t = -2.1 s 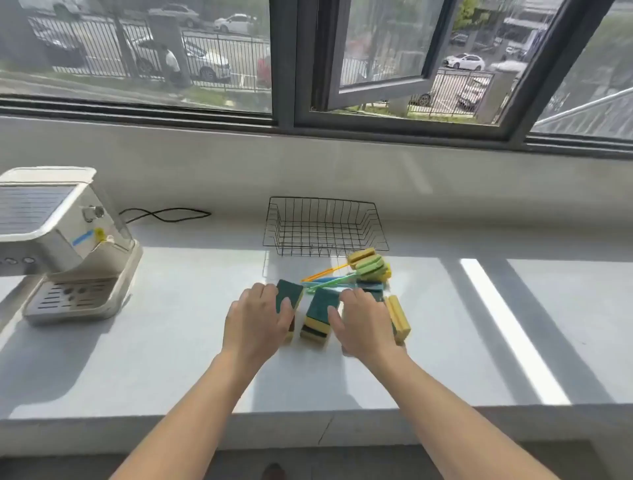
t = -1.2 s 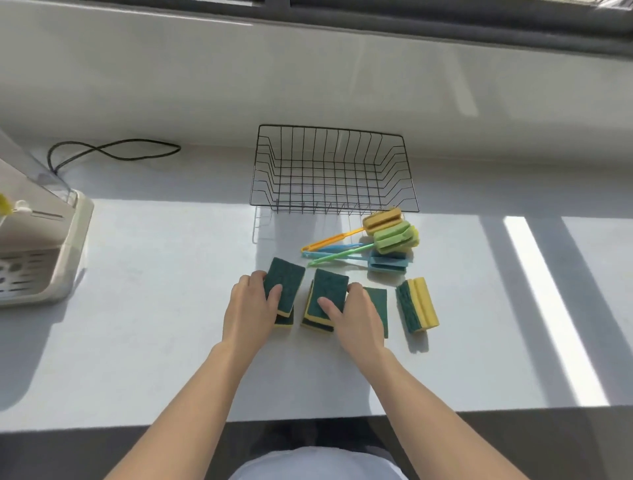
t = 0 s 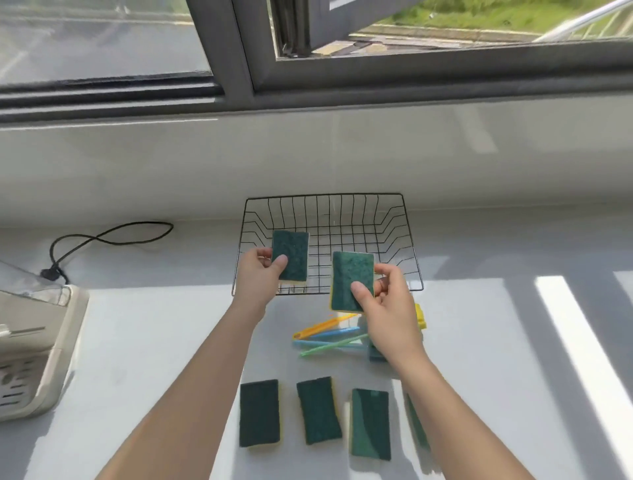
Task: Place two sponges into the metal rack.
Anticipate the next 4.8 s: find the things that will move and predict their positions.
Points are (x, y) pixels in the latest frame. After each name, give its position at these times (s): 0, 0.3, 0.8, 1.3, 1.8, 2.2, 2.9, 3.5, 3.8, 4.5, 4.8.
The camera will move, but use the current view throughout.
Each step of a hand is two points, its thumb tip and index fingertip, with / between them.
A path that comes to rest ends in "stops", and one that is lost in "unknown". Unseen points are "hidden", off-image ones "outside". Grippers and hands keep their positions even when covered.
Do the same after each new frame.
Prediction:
green and yellow sponge: (291, 255) (299, 233) (296, 231) (277, 234) stops
green and yellow sponge: (352, 281) (360, 250) (340, 233) (324, 236) (310, 236) (305, 235) (302, 230) stops
green and yellow sponge: (260, 413) (260, 413) (260, 413) (260, 413) (260, 413) (260, 413) (260, 413) (263, 398) (264, 389) (311, 279) (335, 241)
green and yellow sponge: (370, 424) (370, 424) (370, 424) (370, 424) (370, 424) (370, 424) (370, 424) (369, 415) (364, 418) (381, 318) (386, 262)
left hand: (283, 254)/(274, 252) (291, 231)/(283, 230) (288, 232)/(280, 230) (275, 243)/(265, 227) (272, 259)/(253, 239) (270, 262)/(253, 241) (270, 405)/(253, 377) (262, 415)/(238, 401) (259, 403)/(240, 397) (306, 283)/(291, 274) (330, 238)/(317, 230)
right hand: (355, 281)/(367, 269) (363, 247)/(373, 238) (342, 226)/(353, 218) (324, 229)/(335, 223) (310, 232)/(319, 224) (310, 231)/(324, 223) (373, 410)/(381, 395) (362, 428)/(390, 407) (366, 423)/(381, 416) (388, 322)/(397, 315) (393, 264)/(404, 256)

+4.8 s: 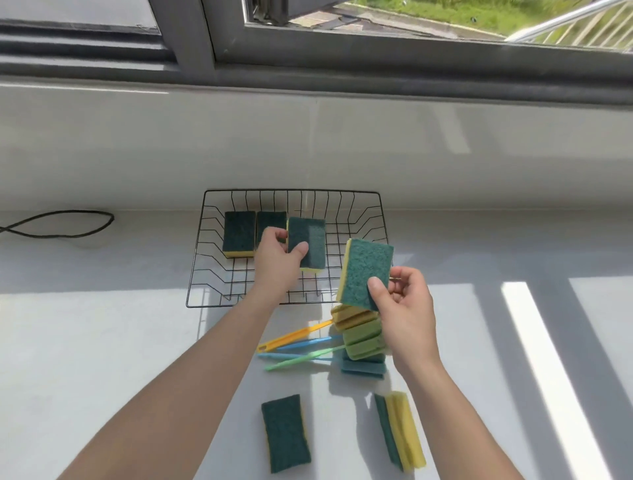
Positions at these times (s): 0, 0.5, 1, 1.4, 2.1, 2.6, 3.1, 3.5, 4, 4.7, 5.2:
green and yellow sponge: (308, 243) (311, 232) (305, 230) stops
green and yellow sponge: (365, 274) (359, 229) (338, 230) stops
green and yellow sponge: (286, 432) (286, 432) (286, 432) (286, 432) (286, 432) (286, 432) (285, 416) (285, 416) (278, 395) (246, 236) (237, 217)
green and yellow sponge: (400, 430) (400, 430) (400, 430) (400, 430) (400, 430) (400, 430) (395, 408) (407, 411) (365, 414) (309, 253) (277, 222)
left hand: (303, 242)/(288, 232) (303, 229)/(293, 216) (311, 240)/(303, 216) (312, 241)/(296, 214) (306, 243)/(287, 212) (283, 419)/(260, 387) (292, 438)/(262, 400) (290, 432)/(268, 414) (272, 405)/(258, 384) (235, 231)/(228, 223) (221, 212)/(215, 204)
right hand: (374, 278)/(385, 271) (367, 226)/(376, 224) (344, 229)/(354, 221) (329, 248)/(343, 223) (340, 261)/(351, 240) (396, 406)/(399, 404) (384, 436)/(405, 414) (407, 420)/(424, 402) (371, 414)/(388, 400) (319, 241)/(331, 233) (284, 207)/(293, 201)

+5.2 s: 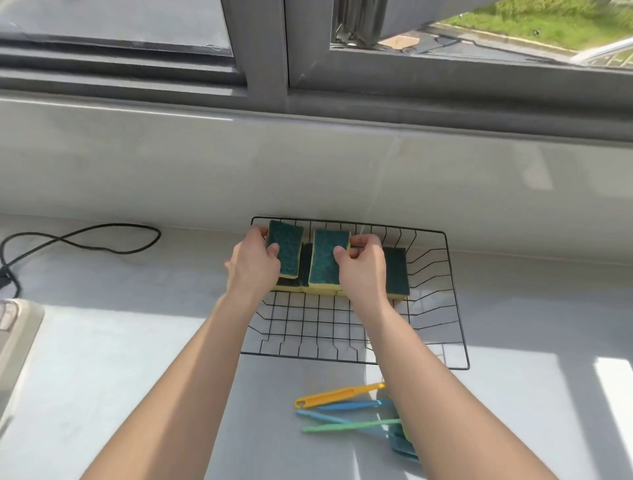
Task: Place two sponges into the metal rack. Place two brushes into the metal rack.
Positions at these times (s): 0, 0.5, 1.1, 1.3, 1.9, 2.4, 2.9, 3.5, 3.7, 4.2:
green and yellow sponge: (329, 258) (318, 254) stops
green sponge brush: (371, 424) (371, 424) (371, 424) (371, 424) (371, 424) (430, 414) (390, 429) (357, 446) (357, 444) (369, 428)
brown sponge brush with orange handle: (351, 392) (351, 392) (351, 392) (351, 392) (351, 392) (351, 392) (412, 380) (399, 377) (398, 391) (430, 394)
left hand: (271, 244)/(264, 233) (270, 251)/(271, 234) (287, 257)/(277, 231) (287, 257)/(276, 230) (369, 447)/(353, 399) (439, 456)/(424, 407) (387, 469)/(380, 416) outside/(348, 434) (348, 479)/(346, 431) (350, 455)/(353, 406)
right hand: (341, 246)/(351, 239) (327, 242)/(338, 234) (309, 266)/(327, 241) (311, 262)/(326, 239) (428, 423)/(432, 402) (482, 469)/(483, 440) (445, 412)/(442, 386) (431, 394)/(429, 386) (421, 405)/(424, 400) (448, 394)/(452, 396)

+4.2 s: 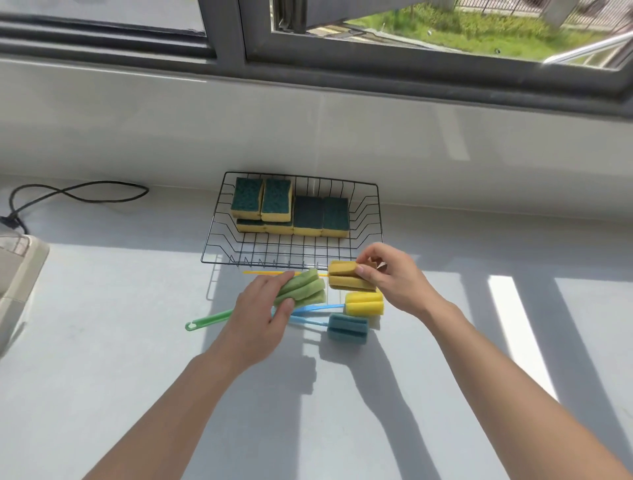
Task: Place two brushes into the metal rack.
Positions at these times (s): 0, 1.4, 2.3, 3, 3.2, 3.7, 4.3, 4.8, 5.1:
green sponge brush: (303, 289) (348, 253) stops
brown sponge brush with orange handle: (350, 276) (345, 241) stops
yellow sponge brush with blue handle: (363, 304) (363, 304) (363, 304) (363, 304) (363, 304) (361, 304) (358, 298) (353, 299) (365, 288)
blue sponge brush: (347, 329) (347, 329) (347, 329) (347, 329) (347, 329) (352, 331) (328, 329) (334, 314) (335, 301)
left hand: (287, 298)/(290, 271) (339, 249)/(342, 239) (345, 246)/(334, 236) (340, 249)/(338, 231) (336, 287)/(335, 272) (346, 352)/(347, 322) (320, 327)/(324, 329) (324, 310)/(330, 312) (323, 297)/(332, 295)
right hand: (357, 266)/(358, 265) (348, 227)/(352, 230) (352, 252)/(356, 233) (355, 255)/(361, 235) (363, 277)/(371, 262) (370, 309)/(375, 294) (367, 306)/(369, 295) (356, 305)/(361, 301) (367, 286)/(372, 282)

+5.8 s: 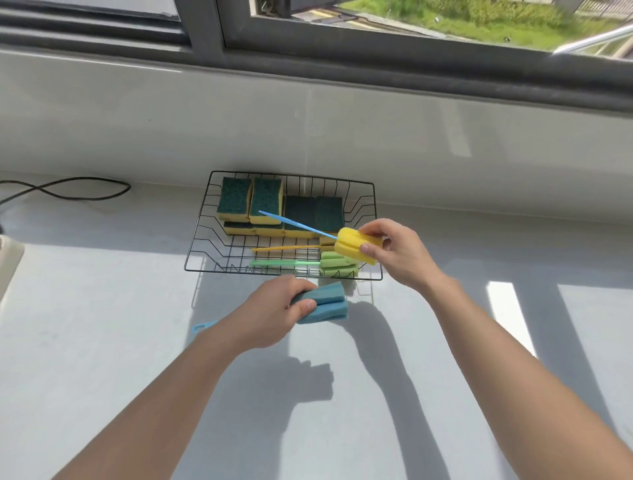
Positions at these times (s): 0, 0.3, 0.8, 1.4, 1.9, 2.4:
yellow sponge brush with blue handle: (357, 245) (345, 235) (346, 233) (351, 236) (352, 240) (346, 237)
blue sponge brush: (322, 303) (334, 270) (352, 256) (349, 257) stops
left hand: (313, 299)/(319, 296) (326, 265)/(330, 260) (347, 254)/(347, 245) (344, 253)/(344, 221) (346, 256)/(344, 223) (340, 259)/(329, 220)
right hand: (363, 248)/(361, 234) (350, 235)/(348, 225) (350, 236)/(354, 228) (355, 254)/(353, 232) (354, 262)/(351, 234) (351, 260)/(357, 224)

